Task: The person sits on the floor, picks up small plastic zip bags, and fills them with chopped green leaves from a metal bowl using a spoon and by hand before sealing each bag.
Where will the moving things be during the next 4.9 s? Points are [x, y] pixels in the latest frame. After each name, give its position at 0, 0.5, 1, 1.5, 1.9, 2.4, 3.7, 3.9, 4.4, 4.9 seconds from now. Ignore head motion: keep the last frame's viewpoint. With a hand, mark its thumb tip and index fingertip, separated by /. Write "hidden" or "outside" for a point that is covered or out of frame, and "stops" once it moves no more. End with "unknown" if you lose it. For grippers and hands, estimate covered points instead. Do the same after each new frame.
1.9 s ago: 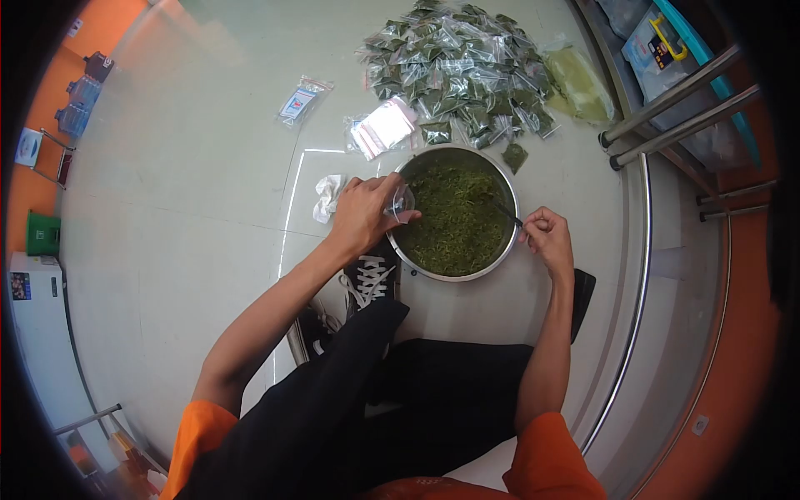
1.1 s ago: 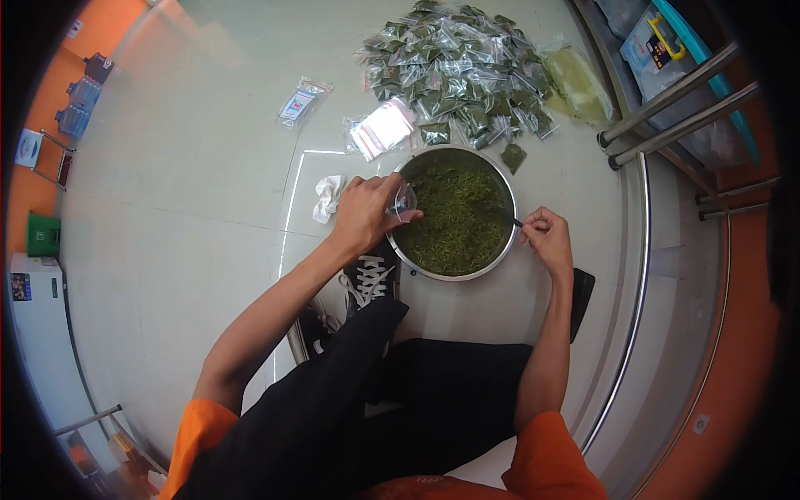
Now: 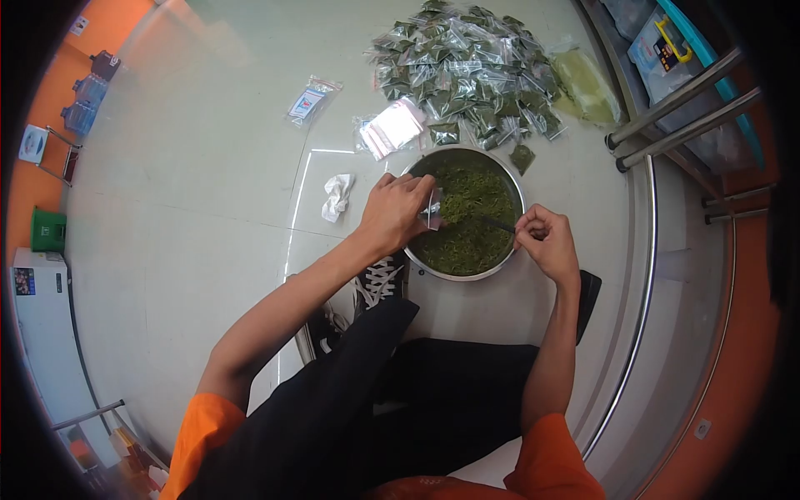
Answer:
black long-handled spoon: [492, 222] [472, 221] [474, 207] [480, 216] stops
small clear zip bag: [431, 210] [446, 215] [432, 205] [431, 205] [451, 215] [446, 208] [439, 251] [431, 286] [309, 442] hidden
left hand: [436, 225]/[428, 191] [454, 229]/[442, 196] [457, 223]/[433, 191] [447, 200]/[433, 180] [440, 208]/[441, 199] [433, 200]/[446, 187] [428, 244]/[430, 234] [414, 279]/[423, 263] [268, 449]/[288, 410] unknown
right hand: [518, 231]/[521, 231] [492, 231]/[493, 224] [513, 223]/[504, 209] [472, 212]/[475, 196] [472, 206]/[470, 198] [467, 214]/[465, 198] [455, 237]/[455, 234] [453, 272]/[451, 265] [333, 488]/[353, 454] unknown

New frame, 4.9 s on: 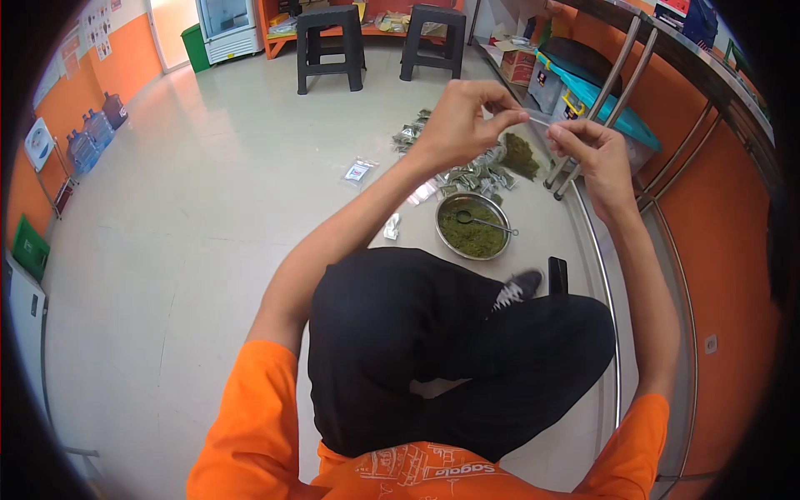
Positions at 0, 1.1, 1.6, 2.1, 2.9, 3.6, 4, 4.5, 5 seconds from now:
left hand: [524, 119]/[516, 116] [439, 397]/[442, 396] [442, 419]/[437, 411] [452, 409]/[440, 418] [443, 420]/[448, 414] [452, 427]/[458, 417] [436, 427]/[444, 416] [437, 422]/[454, 413] [444, 364]/[444, 363]
right hand: [553, 131]/[549, 130] [465, 318]/[460, 324] unknown

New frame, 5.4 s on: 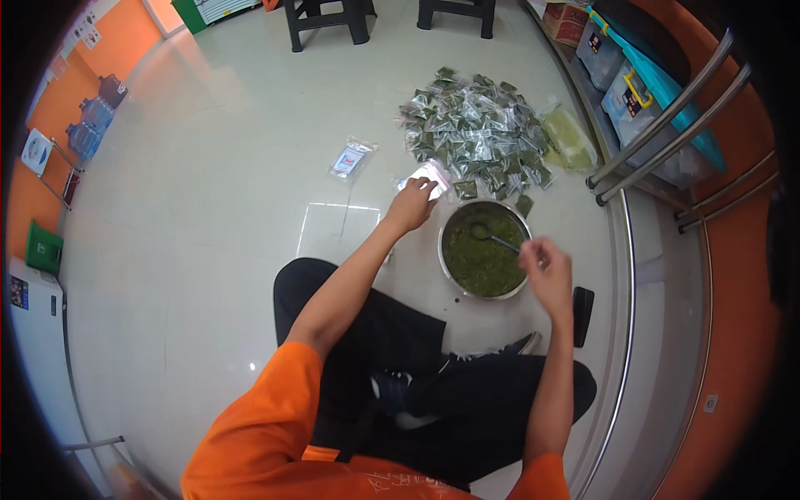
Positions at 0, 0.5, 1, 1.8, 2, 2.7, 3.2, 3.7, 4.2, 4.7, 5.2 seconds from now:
metal bowl of chopped green leaves: [485, 249] [485, 249] [480, 255] [470, 278] stops
small clear zip bag: hidden hidden [416, 193] [409, 195] [433, 194] [496, 274] [479, 255] [471, 266] [477, 279] stops
left hand: [435, 210]/[436, 192] [416, 204]/[416, 196] [409, 189]/[407, 187] [407, 177]/[406, 173] [439, 196]/[435, 193] [479, 272]/[484, 268] [479, 272]/[480, 271] [479, 275]/[477, 275] [473, 283]/[464, 289] [471, 291]/[461, 297] [477, 291]/[487, 259]
right hand: [528, 242]/[527, 244] [527, 281]/[530, 289] [523, 287]/[519, 275] [523, 288]/[529, 274] [509, 284]/[516, 265] [497, 274]/[512, 253] [478, 282]/[485, 273] [488, 279]/[487, 272] [491, 276]/[493, 267] [491, 286]/[490, 273] [485, 285]/[480, 277]

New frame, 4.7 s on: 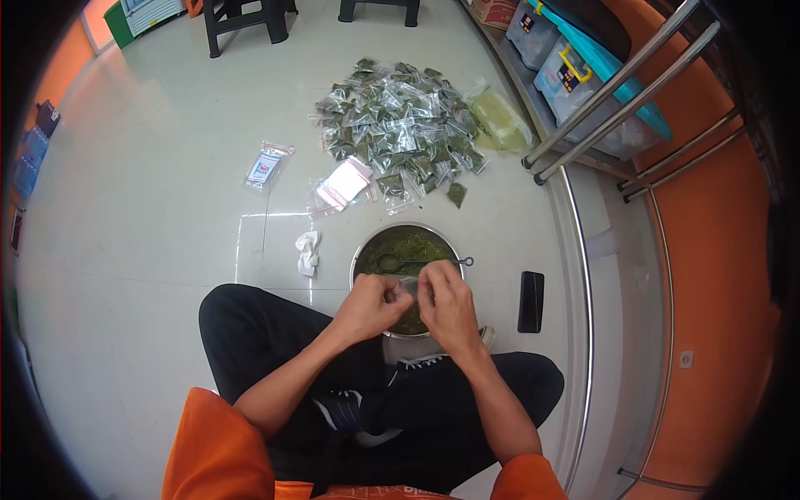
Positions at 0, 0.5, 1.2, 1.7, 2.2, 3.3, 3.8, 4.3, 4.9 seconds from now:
black long-handled spoon: [424, 262] [424, 262] [424, 262] [413, 263] [417, 266] [436, 270] [451, 266] [450, 264] [449, 256]
small clear zip bag: [409, 287] [411, 287] [421, 293] [358, 242] [362, 257] [358, 258] [354, 254] [368, 242] [392, 256]
left hand: [406, 297]/[395, 305] [412, 296]/[417, 259] [416, 304]/[416, 280] [387, 247]/[360, 238] [384, 256]/[357, 256] [382, 246]/[359, 255] [376, 241]/[353, 250] [388, 254]/[361, 234] [404, 272]/[388, 245]
right hand: [427, 288]/[424, 274] [420, 288]/[414, 279] [406, 301]/[397, 294] [442, 269]/[440, 255] [442, 272]/[441, 265] [459, 273]/[448, 269] [470, 269]/[467, 273] [467, 265]/[466, 269] [476, 259]/[472, 261]

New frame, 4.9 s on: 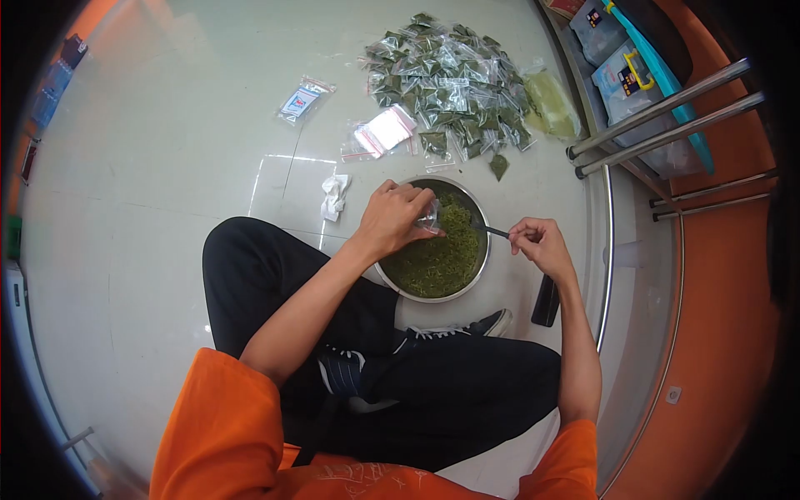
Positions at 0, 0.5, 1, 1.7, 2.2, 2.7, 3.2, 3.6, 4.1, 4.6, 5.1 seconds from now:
black long-handled spoon: [488, 229] [479, 233] [472, 231] [480, 223] [476, 235] [483, 258] stops
small clear zip bag: [429, 216] [439, 222] [441, 225] [430, 211] [416, 201] [460, 237] [461, 237] [455, 243] stops
left hand: [438, 236]/[427, 203] [438, 244]/[434, 210] [453, 244]/[439, 214] [451, 227]/[428, 199] [444, 204]/[423, 197] [456, 226]/[458, 222] stops
right hand: [514, 238]/[510, 239] [502, 240]/[503, 238] [492, 245]/[482, 230] [500, 237]/[496, 226] [498, 239]/[500, 236] [476, 227]/[474, 219] [478, 229]/[478, 226] [467, 239]/[467, 234] stops

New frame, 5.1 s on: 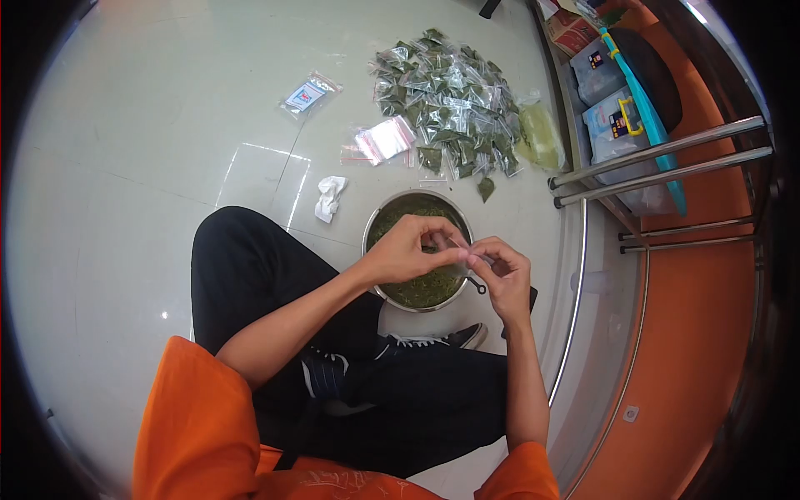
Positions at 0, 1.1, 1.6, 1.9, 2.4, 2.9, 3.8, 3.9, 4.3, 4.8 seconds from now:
small clear zip bag: [461, 261] [461, 256] [472, 222] [478, 168] hidden hidden hidden hidden hidden hidden
small clear zip bag: hidden hidden hidden hidden [387, 141] [425, 138] [455, 248] [452, 250] [445, 245] [459, 248]
left hand: [461, 250]/[460, 246] [460, 249]/[461, 244] [454, 223]/[441, 201] [445, 201]/[430, 184] [427, 172]/[421, 175] [393, 154]/[385, 153] [459, 258]/[459, 259] [459, 260]/[457, 258] [455, 257]/[448, 261] [454, 262]/[440, 266]
right hand: [467, 259]/[469, 253] [481, 254]/[480, 251] [502, 205]/[499, 205] [485, 155]/[483, 155] [393, 144]/[405, 139] [436, 154]/[437, 152] [458, 267]/[465, 247] [462, 272]/[463, 251] [463, 265]/[464, 263] [475, 254]/[480, 257]

